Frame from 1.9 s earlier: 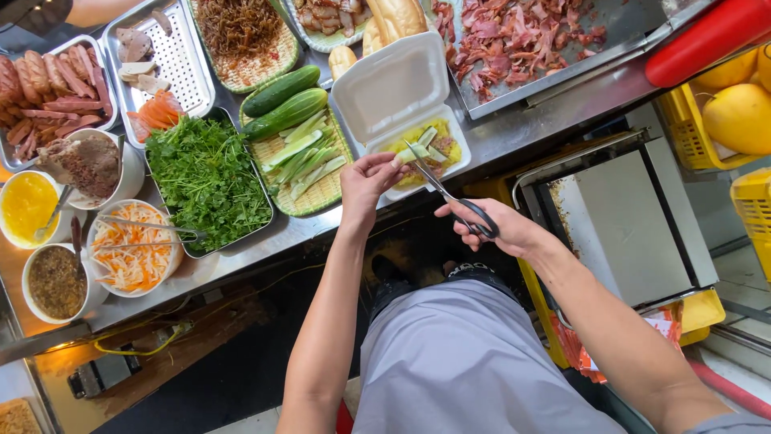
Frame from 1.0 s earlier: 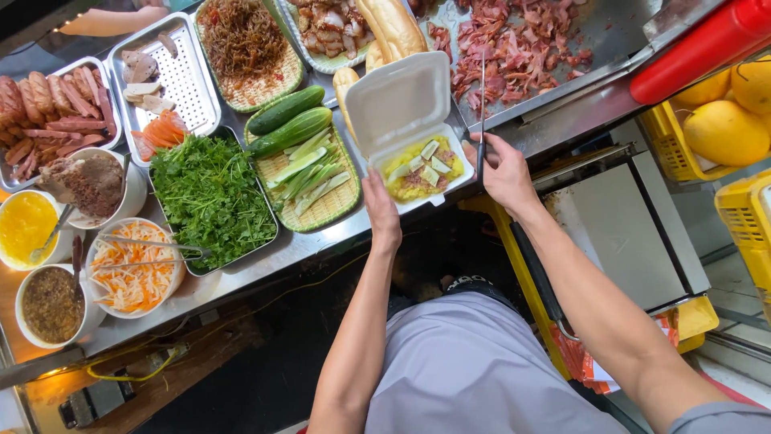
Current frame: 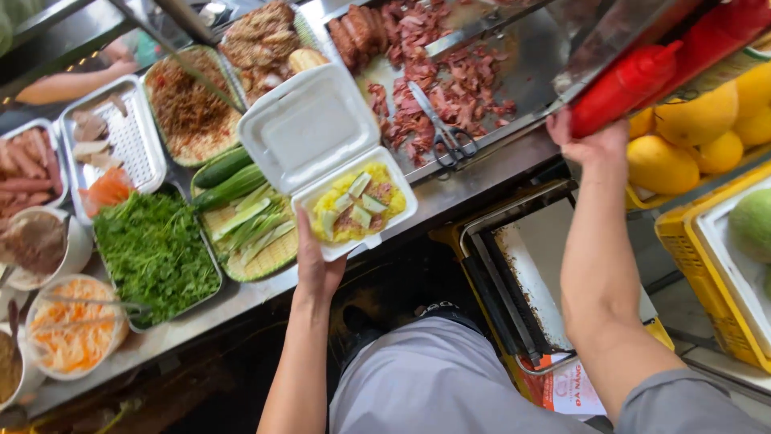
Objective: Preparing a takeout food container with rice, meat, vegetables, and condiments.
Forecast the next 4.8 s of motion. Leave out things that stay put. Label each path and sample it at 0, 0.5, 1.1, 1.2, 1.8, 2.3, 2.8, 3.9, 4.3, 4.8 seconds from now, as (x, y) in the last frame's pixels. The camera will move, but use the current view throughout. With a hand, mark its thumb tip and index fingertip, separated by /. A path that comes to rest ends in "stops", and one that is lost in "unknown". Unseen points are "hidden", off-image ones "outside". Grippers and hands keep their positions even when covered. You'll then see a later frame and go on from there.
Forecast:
white foam takeout container: (334, 168) (350, 175) (367, 184) (364, 188) (356, 189) (375, 169) (308, 164) outside outside outside
red squeeze bottle: (622, 89) (494, 180) (450, 239) (463, 220) (511, 218) (542, 174) (637, 84) hidden hidden hidden
metal tongs: (87, 312) (87, 312) (87, 312) (87, 312) (87, 312) (87, 312) (87, 312) (11, 353) outside outside
bunch of cucumber strips: (354, 203) (373, 208) (387, 212) (384, 227) (376, 225) (392, 213) (336, 204) outside outside outside
left hand: (296, 209)/(323, 188) (316, 216)/(346, 198) (327, 222)/(354, 203) (323, 224)/(357, 206) (315, 227)/(352, 208) (328, 209)/(366, 191) (270, 215)/(305, 184) outside outside outside
right hand: (619, 94)/(574, 96) (511, 192)/(522, 141) (431, 256)/(456, 207) (450, 245)/(477, 207) (497, 228)/(533, 186) (592, 159)/(565, 149) (637, 92)/(555, 119) (73, 347)/(66, 307) (35, 403)/(8, 382) (42, 396)/(25, 378)

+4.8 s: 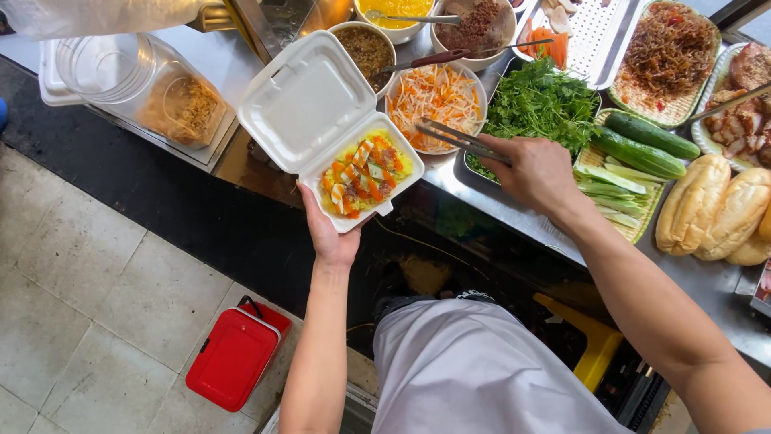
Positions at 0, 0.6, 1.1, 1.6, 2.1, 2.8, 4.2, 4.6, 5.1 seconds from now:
white foam takeout container: (335, 137) (350, 126) (404, 101) (441, 85) (490, 49) (462, 25) (398, 50) (402, 50) (404, 55)
metal tongs: (467, 141) (517, 118) (525, 141) (567, 145) (633, 38) (641, 8) outside outside outside
bunch of cucumber strips: (364, 172) (376, 161) hidden hidden hidden hidden hidden hidden hidden
portion of pickled carrot and radish: (428, 128) (439, 93) (425, 139) (456, 137) (508, 91) (484, 64) (428, 79) (429, 81) (427, 85)
pale pork roll slice: hidden hidden hidden hidden (596, 10) outside (401, 100) stops
left hand: (300, 186)/(328, 158) (312, 171)/(342, 146) (359, 144)/(395, 121) (395, 126)/(433, 106) (459, 79)/(481, 68) (429, 57)/(448, 46) (352, 70)/(381, 62) stops
right hand: (484, 162)/(482, 138) (544, 148)/(540, 117) (555, 180)/(556, 135) (588, 187)/(591, 147) (635, 66)/(646, 49) (664, 44)/(656, 29) outside outside outside

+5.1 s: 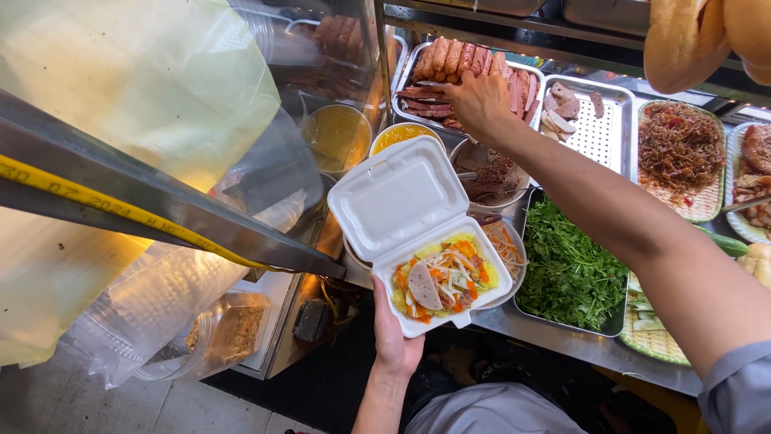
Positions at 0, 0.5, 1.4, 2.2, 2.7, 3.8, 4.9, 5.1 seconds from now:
white foam takeout container: (419, 239) (457, 238) (678, 256) outside stops
metal tongs: (438, 92) (526, 118) outside outside outside outside stops
portion of pickled carrot and radish: (451, 271) (479, 273) (665, 289) (748, 324) (748, 324) (748, 324) hidden hidden
pale pork roll slice: (424, 287) (448, 284) (631, 280) (692, 307) (692, 307) (692, 307) hidden hidden
red sausage strips: (416, 93) (474, 87) outside (734, 309) (727, 304) (745, 290) (726, 302) (727, 310)
left hand: (371, 280)/(401, 253) (406, 274)/(433, 252) (621, 257)/(606, 266) (719, 288)/(707, 281) (707, 286)/(692, 277) (709, 279)/(701, 268) (704, 291)/(689, 283) (710, 299)/(691, 286)
right hand: (455, 93)/(455, 89) (541, 140)/(540, 120) outside outside outside outside/(745, 401) (738, 370)/(695, 369) outside/(726, 385)

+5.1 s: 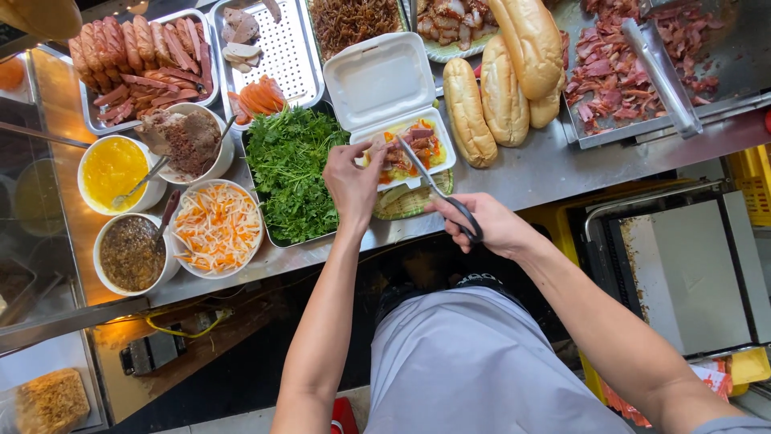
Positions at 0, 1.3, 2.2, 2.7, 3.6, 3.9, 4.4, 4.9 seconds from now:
white foam takeout container: (392, 116) (336, 117) (351, 94) (364, 84) (365, 96) (384, 88) (416, 96) (432, 106)
black-handled scissors: (441, 195) (434, 146) (427, 140) stops
metal tongs: (661, 77) (661, 77) (499, 18) (516, 33) (521, 14) (522, 108) (627, 72) (648, 73)
pale pork roll slice: hidden (333, 177) (353, 161) (369, 147) (369, 155) (385, 151) (399, 164) (408, 170)
red sausage strips: (407, 147) (350, 152) (370, 132) (388, 119) (388, 125) (393, 139) (414, 143) (427, 148)
roast pork piece: hidden hidden (453, 2) (433, 11) (383, 132) (397, 129) (411, 143) (422, 149)
roast pork piece: hidden hidden hidden hidden outside (424, 100) (451, 127) (461, 135)
left hand: (382, 148)/(370, 145) (297, 172)/(326, 150) (321, 148)/(348, 124) (333, 138)/(363, 116) (335, 147)/(366, 126) (350, 137)/(385, 118) (370, 143)/(406, 127) (381, 151)/(415, 135)
right hand: (439, 204)/(425, 214) (432, 152)/(435, 150) (511, 37)/(524, 22) (542, 58)/(546, 32) (538, 40)/(549, 15) (558, 132)/(550, 103) (624, 128)/(640, 78) (649, 107)/(664, 84)

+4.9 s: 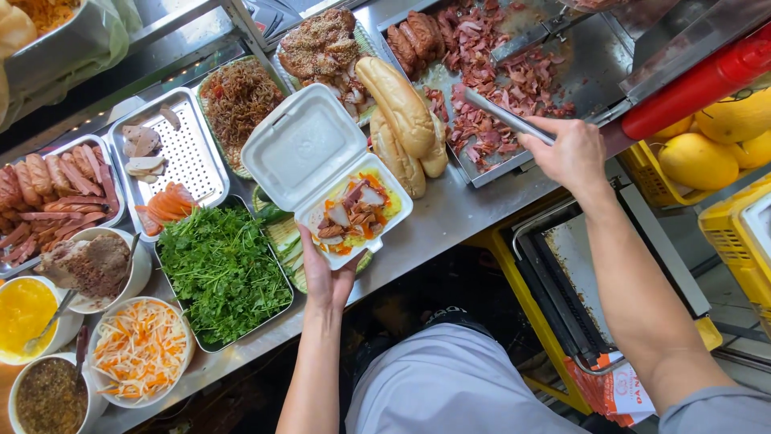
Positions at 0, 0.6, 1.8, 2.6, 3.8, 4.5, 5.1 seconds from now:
white foam takeout container: (329, 181) (339, 178) (342, 175) (357, 167) (349, 161) (346, 158) (219, 229)
metal tongs: (508, 117) (468, 96) (448, 94) (460, 156) (479, 84) (440, 183) (304, 201)
red sausage strips: (342, 215) (351, 216) (354, 213) (371, 200) (354, 207) (361, 196) (249, 264)
roast pork piece: (339, 216) (347, 217) (350, 215) (370, 201) (359, 195) hidden hidden
roast pork piece: (371, 197) (382, 198) (384, 195) (401, 181) (391, 175) (392, 159) (270, 215)
portion of shaved pink meat: (460, 95) (436, 81) (433, 75) (395, 145) (375, 184) (376, 171) (261, 230)
left hand: (297, 227)/(331, 204) (305, 226)/(337, 204) (309, 223)/(342, 201) (327, 214)/(359, 193) (318, 205)/(348, 186) (322, 203)/(355, 181) (199, 290)/(233, 243)
right hand: (522, 141)/(528, 121) (474, 120)/(483, 94) (456, 118)/(467, 95) (494, 177)/(487, 149) (490, 104)/(493, 88) (471, 205)/(458, 171) (361, 211)/(338, 173)

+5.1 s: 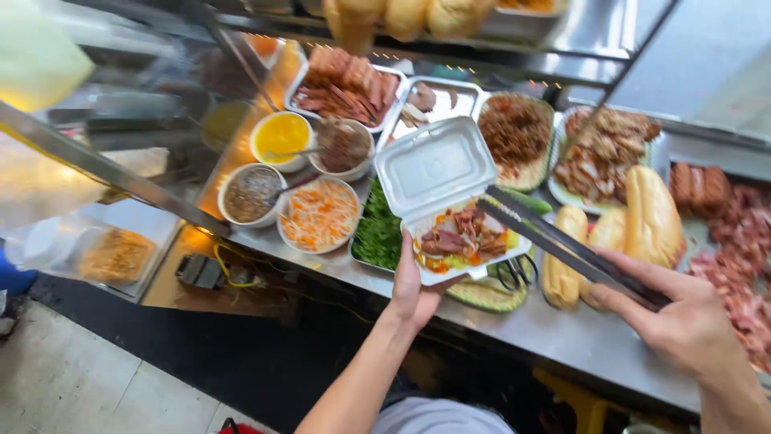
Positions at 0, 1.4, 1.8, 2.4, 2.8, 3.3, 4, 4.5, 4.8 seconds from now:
white foam takeout container: (448, 203) (262, 119) (259, 118) (255, 119) (259, 122) (269, 128) (267, 143) (256, 184) (225, 215)
metal tongs: (572, 251) outside outside (312, 134) (325, 149) (332, 116) outside (415, 214) (430, 202)
red sausage strips: (443, 242) (262, 158) (265, 155) hidden hidden hidden hidden hidden hidden
roast pork piece: (492, 224) (294, 138) (292, 132) hidden hidden hidden hidden hidden hidden
portion of shaved pink meat: (470, 227) (277, 142) (277, 138) hidden hidden hidden hidden hidden hidden
clump of pale meat floss: hidden outside outside (267, 147) (271, 152) (280, 155) (278, 170) (269, 217) (243, 243)
left hand: (402, 229)/(443, 218) (216, 146)/(266, 138) (216, 145)/(269, 139) (212, 150)/(270, 140) (210, 152)/(275, 147) (219, 158)/(280, 154) (218, 171)/(270, 162) (210, 219)/(254, 204) (182, 262)/(230, 236)
right hand: (596, 291)/(600, 249) outside outside (312, 165)/(329, 133) (326, 178)/(344, 145) (335, 149)/(357, 123) outside (416, 243)/(434, 226) (441, 228)/(453, 205)

